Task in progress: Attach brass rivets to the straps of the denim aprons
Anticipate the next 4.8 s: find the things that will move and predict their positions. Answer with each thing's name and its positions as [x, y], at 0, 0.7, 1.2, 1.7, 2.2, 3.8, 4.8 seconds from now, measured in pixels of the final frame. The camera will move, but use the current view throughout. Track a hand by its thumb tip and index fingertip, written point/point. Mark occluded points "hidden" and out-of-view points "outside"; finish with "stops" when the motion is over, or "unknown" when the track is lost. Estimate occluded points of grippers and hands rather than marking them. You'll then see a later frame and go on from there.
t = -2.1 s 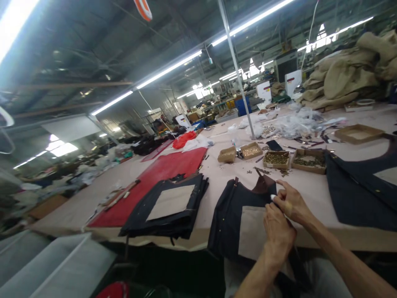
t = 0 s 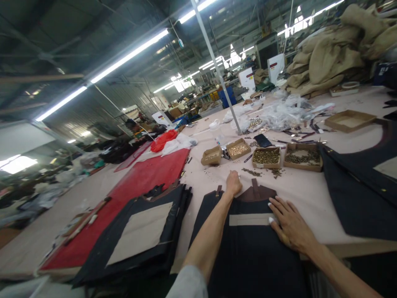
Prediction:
dark denim apron with beige pocket: [251, 244] [247, 242] [247, 243] [247, 243] [244, 239] [247, 243] [227, 244]
left hand: [238, 182]/[240, 177] [254, 192]/[254, 189] unknown
right hand: [274, 221]/[268, 206] [275, 222]/[270, 206] [276, 221]/[270, 206] [275, 221]/[270, 208] [275, 220]/[270, 207] [279, 219]/[272, 206] [258, 231]/[252, 205]

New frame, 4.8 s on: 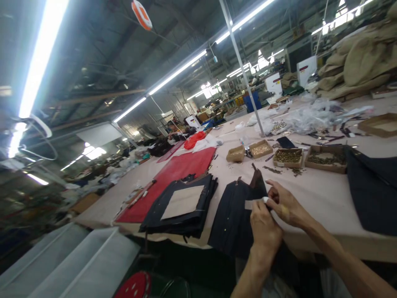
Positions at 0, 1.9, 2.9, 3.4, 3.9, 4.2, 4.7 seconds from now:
dark denim apron with beige pocket: [245, 219] [168, 202] stops
dark denim apron with beige pocket: [377, 189] [377, 189] outside outside [317, 223] [281, 221] [274, 229]
left hand: [271, 216]/[267, 202] [217, 194]/[213, 189] unknown
right hand: [270, 199]/[268, 182] [278, 203]/[279, 201] outside outside [278, 183]/[277, 175] [251, 203]/[250, 195] [300, 213]/[292, 200]

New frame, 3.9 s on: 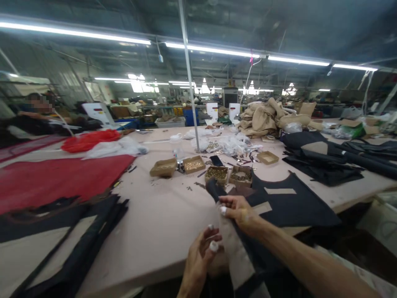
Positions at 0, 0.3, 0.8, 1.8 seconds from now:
dark denim apron with beige pocket: [245, 244] [213, 256] [202, 269] [205, 256]
left hand: [214, 242]/[212, 233] [176, 266]/[176, 262] [147, 252]/[146, 240] [194, 198]/[198, 193]
right hand: [217, 209]/[216, 199] [184, 241]/[183, 229] [228, 239]/[222, 226] [227, 233]/[223, 220]

